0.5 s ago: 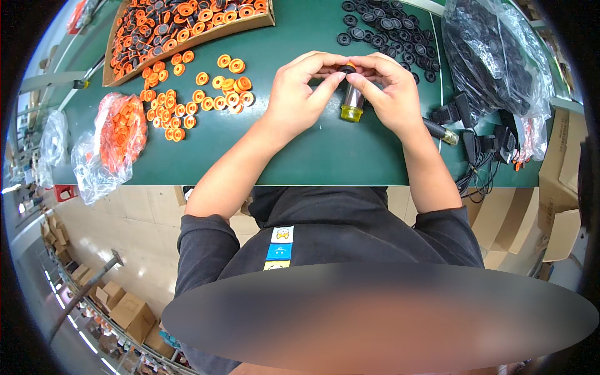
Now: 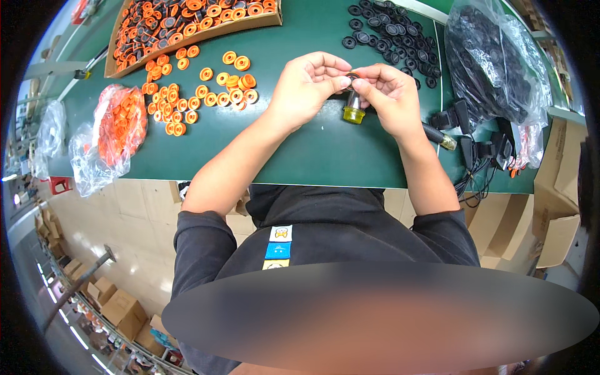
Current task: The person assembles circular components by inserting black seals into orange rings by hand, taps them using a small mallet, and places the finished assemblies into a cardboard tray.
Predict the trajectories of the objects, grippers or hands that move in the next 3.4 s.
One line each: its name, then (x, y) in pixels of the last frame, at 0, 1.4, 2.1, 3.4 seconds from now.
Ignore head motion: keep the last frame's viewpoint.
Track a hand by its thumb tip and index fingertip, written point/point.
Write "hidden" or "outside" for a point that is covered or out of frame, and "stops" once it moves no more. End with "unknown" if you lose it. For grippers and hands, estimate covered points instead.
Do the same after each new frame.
small mallet with yellow and black head: (356, 104) (356, 104) (344, 76) (365, 78)
orange ring with black seal: (352, 78) (343, 73) (335, 88) (331, 84)
left hand: (348, 79)/(348, 67) (341, 70)/(342, 64) (330, 46)/(335, 40) (328, 87)/(333, 73)
right hand: (353, 82)/(351, 75) (373, 80)/(373, 69) (381, 104)/(372, 87) (395, 104)/(390, 86)

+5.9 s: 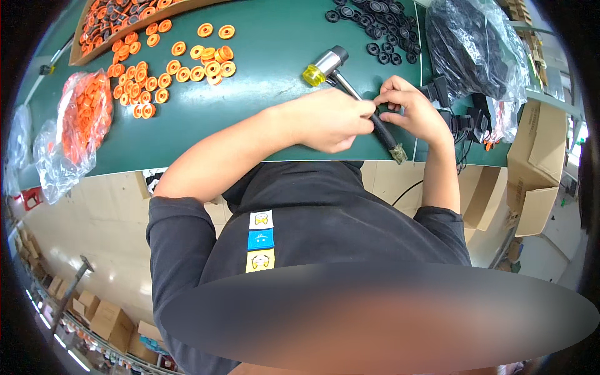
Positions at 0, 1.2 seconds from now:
left hand: (351, 135)/(353, 130) (340, 59)/(346, 37)
right hand: (385, 120)/(376, 103) (346, 46)/(351, 57)

